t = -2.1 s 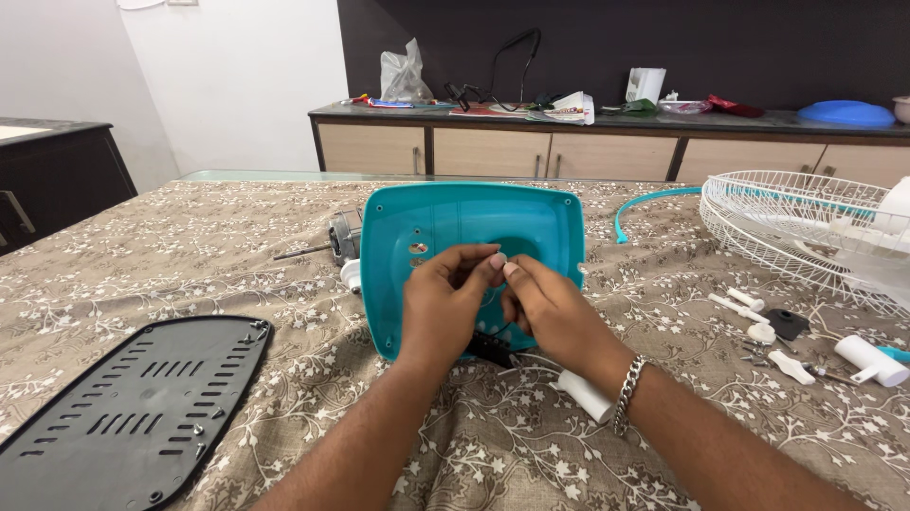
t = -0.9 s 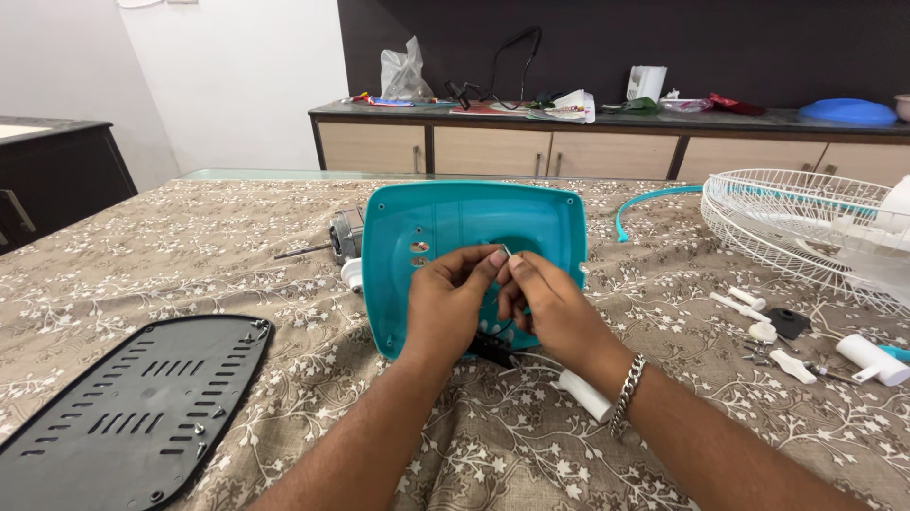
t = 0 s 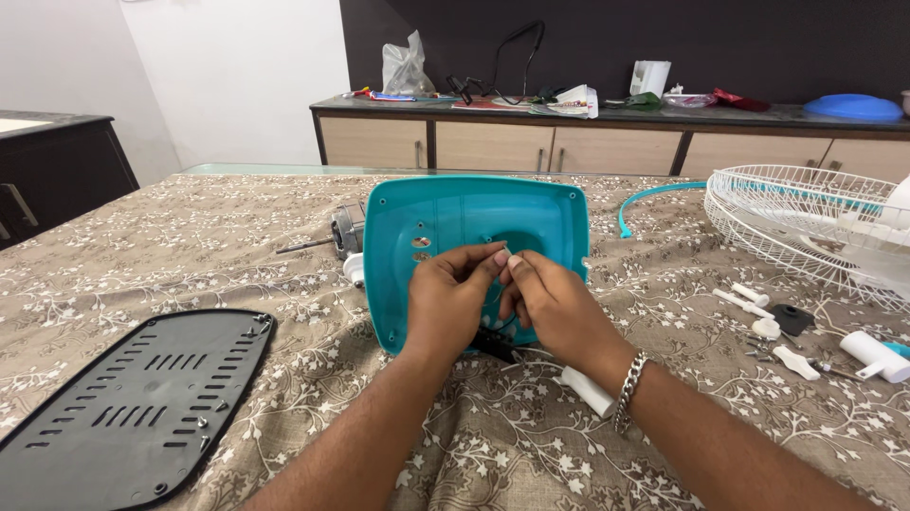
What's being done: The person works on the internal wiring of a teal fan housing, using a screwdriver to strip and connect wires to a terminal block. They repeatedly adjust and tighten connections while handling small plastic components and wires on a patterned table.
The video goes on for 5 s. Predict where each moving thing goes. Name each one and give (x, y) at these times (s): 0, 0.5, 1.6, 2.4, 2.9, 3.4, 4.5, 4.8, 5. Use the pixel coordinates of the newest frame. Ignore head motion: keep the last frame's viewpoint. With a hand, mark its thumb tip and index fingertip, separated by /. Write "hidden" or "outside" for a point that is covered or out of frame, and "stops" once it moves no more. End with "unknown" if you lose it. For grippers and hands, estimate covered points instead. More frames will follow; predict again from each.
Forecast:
left hand: (499, 258)/(501, 248) (500, 256)/(495, 239) (494, 265)/(469, 230) (489, 282)/(474, 236) (490, 274)/(462, 232) (493, 283)/(473, 229) (489, 284)/(472, 237) (487, 281)/(481, 240) (498, 283)/(493, 260)
right hand: (516, 259)/(504, 286) (582, 187)/(567, 203) (516, 278)/(508, 245) (516, 278)/(508, 270) (516, 278)/(507, 270) (514, 274)/(510, 268) (505, 281)/(505, 272) (513, 279)/(514, 271) (514, 278)/(513, 268)

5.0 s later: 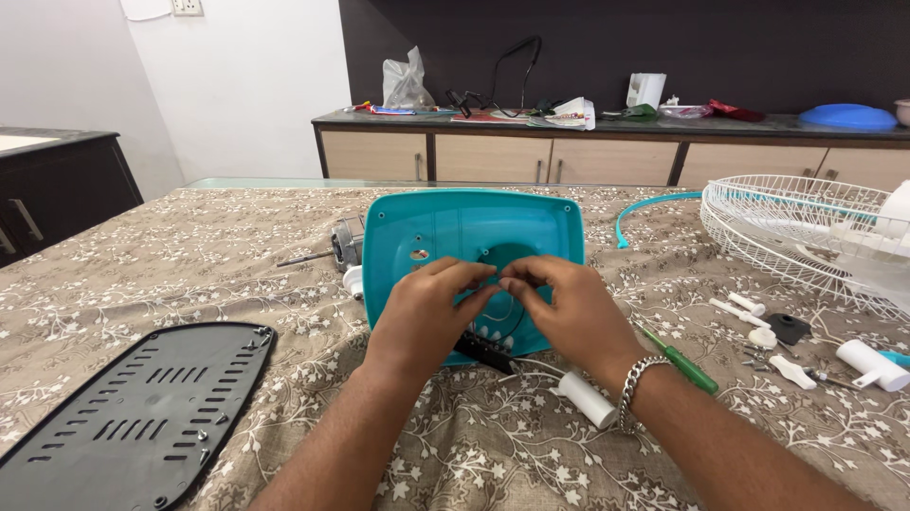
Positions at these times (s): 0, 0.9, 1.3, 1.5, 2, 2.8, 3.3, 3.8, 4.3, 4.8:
left hand: (493, 290)/(488, 268) (481, 276)/(479, 257) (486, 272)/(493, 266) (484, 270)/(489, 269) (490, 265)/(501, 246) (489, 268)/(486, 260) (500, 270)/(495, 259) (494, 264)/(493, 261) (500, 265)/(512, 248) (492, 262)/(488, 262)
right hand: (509, 286)/(508, 276) (508, 284)/(510, 280) (504, 278)/(497, 278) (510, 279)/(508, 272) (511, 274)/(508, 272) stops

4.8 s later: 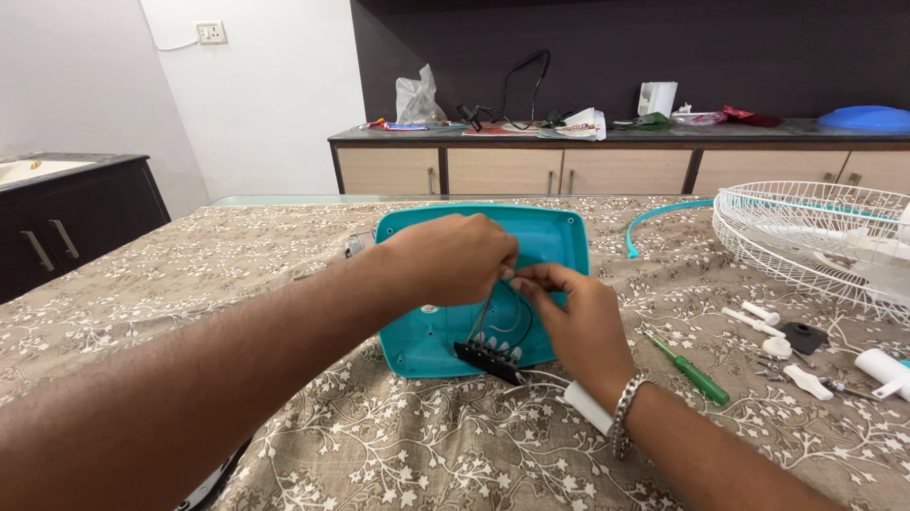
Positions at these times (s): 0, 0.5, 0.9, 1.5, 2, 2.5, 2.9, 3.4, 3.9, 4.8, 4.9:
left hand: (497, 274)/(494, 273) (504, 276)/(517, 259) (498, 271)/(499, 273) (505, 276)/(515, 264) (495, 276)/(496, 276) (510, 282)/(511, 253) (501, 283)/(501, 273) (493, 281)/(498, 278) (500, 292)/(501, 285) stops
right hand: (519, 283)/(519, 278) (529, 280)/(524, 273) (523, 285)/(524, 276) (524, 281)/(527, 272) (521, 288)/(523, 278) (528, 267)/(528, 269) (526, 262)/(520, 280) (531, 267)/(524, 290) (533, 277)/(525, 292) (531, 283)/(526, 298) (525, 284)/(523, 298)

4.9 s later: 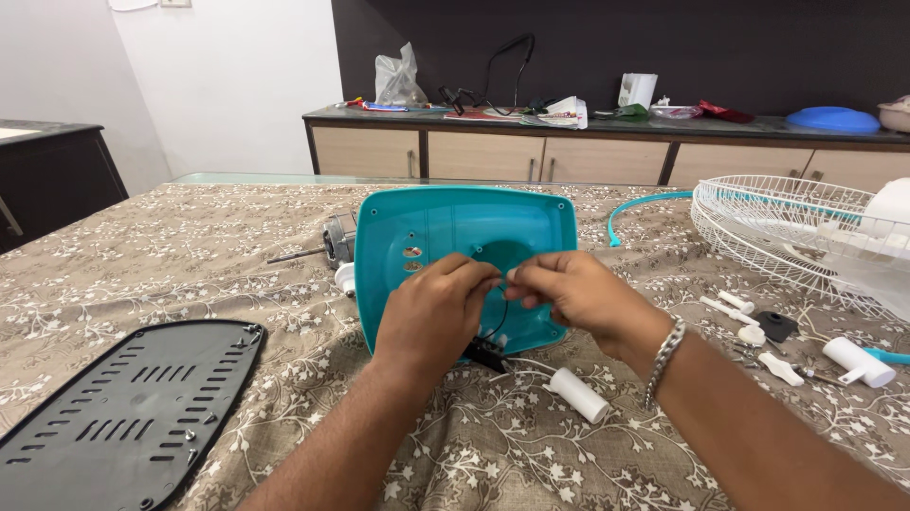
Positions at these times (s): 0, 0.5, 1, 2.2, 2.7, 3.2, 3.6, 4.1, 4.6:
right hand: (514, 272)/(511, 287) (515, 241)/(513, 282) (511, 263)/(508, 286) (505, 276)/(505, 277) (520, 247)/(515, 289) (506, 266)/(508, 285) (515, 261)/(516, 273) (504, 266)/(510, 295) (514, 274)/(514, 275)

